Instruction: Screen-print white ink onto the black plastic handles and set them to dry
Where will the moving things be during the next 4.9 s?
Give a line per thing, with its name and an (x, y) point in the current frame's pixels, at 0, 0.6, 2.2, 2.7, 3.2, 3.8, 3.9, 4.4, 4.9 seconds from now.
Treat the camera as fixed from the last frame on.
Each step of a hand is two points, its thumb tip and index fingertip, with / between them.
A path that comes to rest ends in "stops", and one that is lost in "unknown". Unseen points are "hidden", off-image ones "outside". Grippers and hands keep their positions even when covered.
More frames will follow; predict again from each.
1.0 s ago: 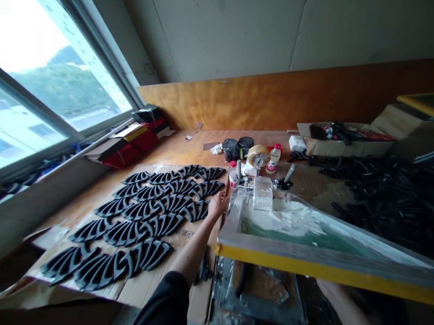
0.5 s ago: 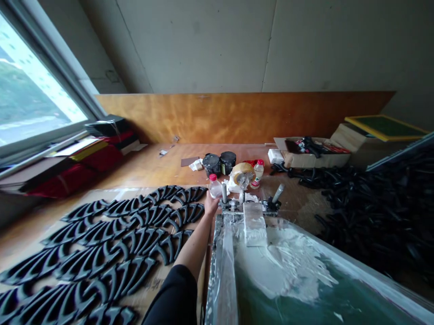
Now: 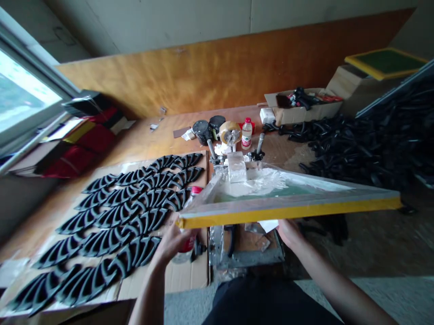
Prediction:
clear bottle with red cap: (218, 177) (246, 237) (189, 200) (206, 153) (208, 156) stops
white wiping tissue: (269, 226) (271, 232) (267, 228) (267, 227) (266, 227) (227, 239) (228, 241) (235, 245) (250, 207)
black plastic handle: (231, 240) (231, 240) (231, 240) (231, 240) (231, 240) (221, 251) (222, 251) (226, 240) (227, 243)
right hand: (268, 206)/(266, 205) (272, 224)/(265, 222) (270, 212)/(268, 208) unknown

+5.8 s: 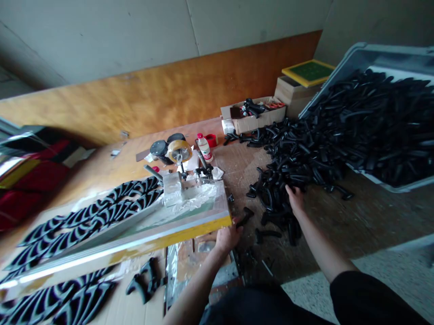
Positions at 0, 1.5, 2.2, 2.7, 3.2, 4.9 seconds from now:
screen-printing frame with yellow edge: (166, 217) (172, 270) (199, 246) (201, 244) (209, 205) (205, 246)
ink-covered squeegee: (172, 189) (172, 189) (189, 258) (194, 255) (179, 177) (179, 177)
left hand: (240, 228)/(241, 218) (128, 262)/(150, 249) (173, 257)/(175, 245) (172, 258)/(174, 246) (99, 241)/(134, 226) (134, 267)/(155, 252)

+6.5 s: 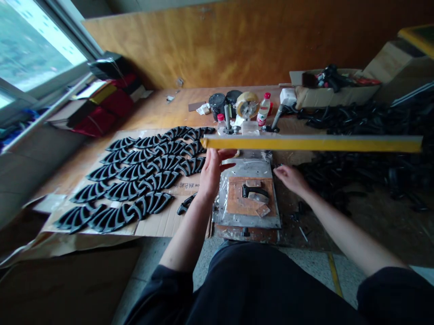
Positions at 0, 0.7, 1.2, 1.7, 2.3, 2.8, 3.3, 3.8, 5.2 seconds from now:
screen-printing frame with yellow edge: (292, 142) (288, 141) (288, 141) (269, 190) (259, 191) (260, 192) (288, 150) (275, 144) (275, 144)
ink-covered squeegee: (250, 128) (250, 128) (250, 128) (250, 128) (253, 199) (251, 191) (250, 130) stops
black plastic handle: (184, 205) (184, 205) (184, 205) (184, 205) (184, 205) (184, 205) (184, 205) (184, 205) (159, 216)
black plastic handle: (255, 190) (180, 216) hidden hidden (182, 214) (182, 214) (182, 214) (182, 214) (181, 223)
black plastic handle: hidden (303, 206) (251, 190) hidden hidden hidden (253, 191) (209, 205) (192, 197)
black plastic handle: (193, 203) (193, 203) (193, 203) (193, 203) (193, 203) (193, 203) (193, 203) (193, 203) (185, 207)
black plastic handle: (201, 200) (201, 200) (201, 200) (201, 200) (201, 200) (201, 200) (201, 200) (201, 200) (192, 200)
left hand: (212, 149)/(225, 147) (188, 210)/(193, 215) (196, 189)/(196, 198) (218, 177)/(227, 176) (230, 196)/(225, 188) (230, 195)/(225, 187) (215, 148)/(227, 147) (217, 202)/(228, 207) (182, 219)/(188, 228)
right hand: (269, 178)/(273, 179) (307, 204)/(301, 204) (253, 190)/(247, 190) unknown

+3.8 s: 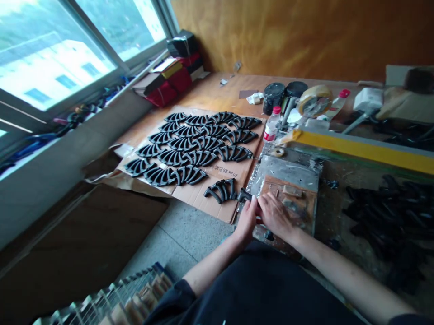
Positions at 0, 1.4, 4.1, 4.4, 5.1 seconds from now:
black plastic handle: (247, 197) (225, 182) hidden hidden hidden
left hand: (254, 197)/(261, 205) (211, 198)/(214, 208) (228, 186)/(224, 183) (239, 188)/(234, 185) (235, 188)/(231, 185)
right hand: (258, 202)/(260, 206) (226, 187)/(232, 188) outside (378, 235)/(375, 233) (383, 238)/(392, 232)

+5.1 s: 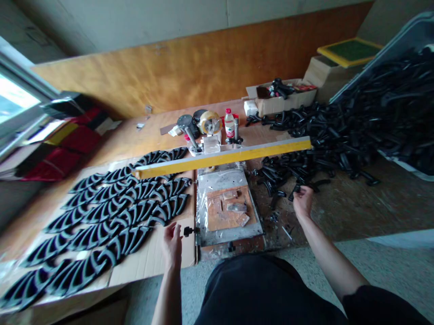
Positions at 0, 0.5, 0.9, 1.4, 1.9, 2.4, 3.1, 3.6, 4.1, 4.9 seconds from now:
screen-printing frame with yellow edge: (224, 156) (237, 149) (238, 203) (237, 201) (236, 202) (234, 156) (227, 152) (227, 152) (225, 208) (230, 203)
ink-covered squeegee: (212, 145) (212, 145) (212, 145) (224, 211) (220, 204) (207, 144) (207, 144) (207, 144) (207, 144) (222, 207)
black plastic handle: (296, 190) (223, 205) hidden hidden hidden (220, 206) (190, 230) (178, 241) stops
black plastic handle: hidden hidden hidden hidden hidden hidden (273, 207) (228, 205) hidden hidden
left hand: (180, 224)/(178, 223) (165, 169)/(182, 174) (202, 212)/(201, 204) (207, 214)/(205, 208) (206, 213)/(203, 207) (164, 172)/(183, 168) unknown
right hand: (293, 191)/(295, 184) (231, 204)/(223, 203) (250, 172)/(247, 165) (234, 206)/(231, 210) (226, 203)/(220, 201) (251, 166)/(254, 169) (269, 200)/(274, 205) (236, 203)/(228, 202) unknown

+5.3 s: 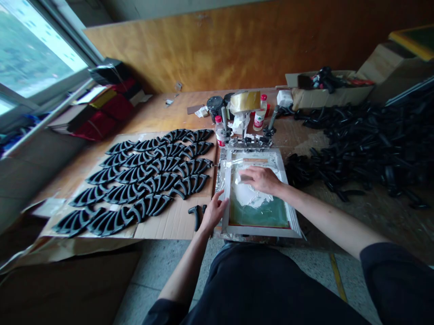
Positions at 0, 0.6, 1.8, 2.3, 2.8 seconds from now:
screen-printing frame with yellow edge: (258, 192) (282, 139) (275, 147) stops
ink-covered squeegee: (243, 177) (249, 132) stops
left hand: (228, 198)/(224, 192) (212, 153)/(221, 152) unknown
right hand: (246, 183)/(240, 177) (262, 181)/(267, 183) (281, 144)/(278, 146) (273, 138)/(272, 138) (292, 157)/(288, 160)

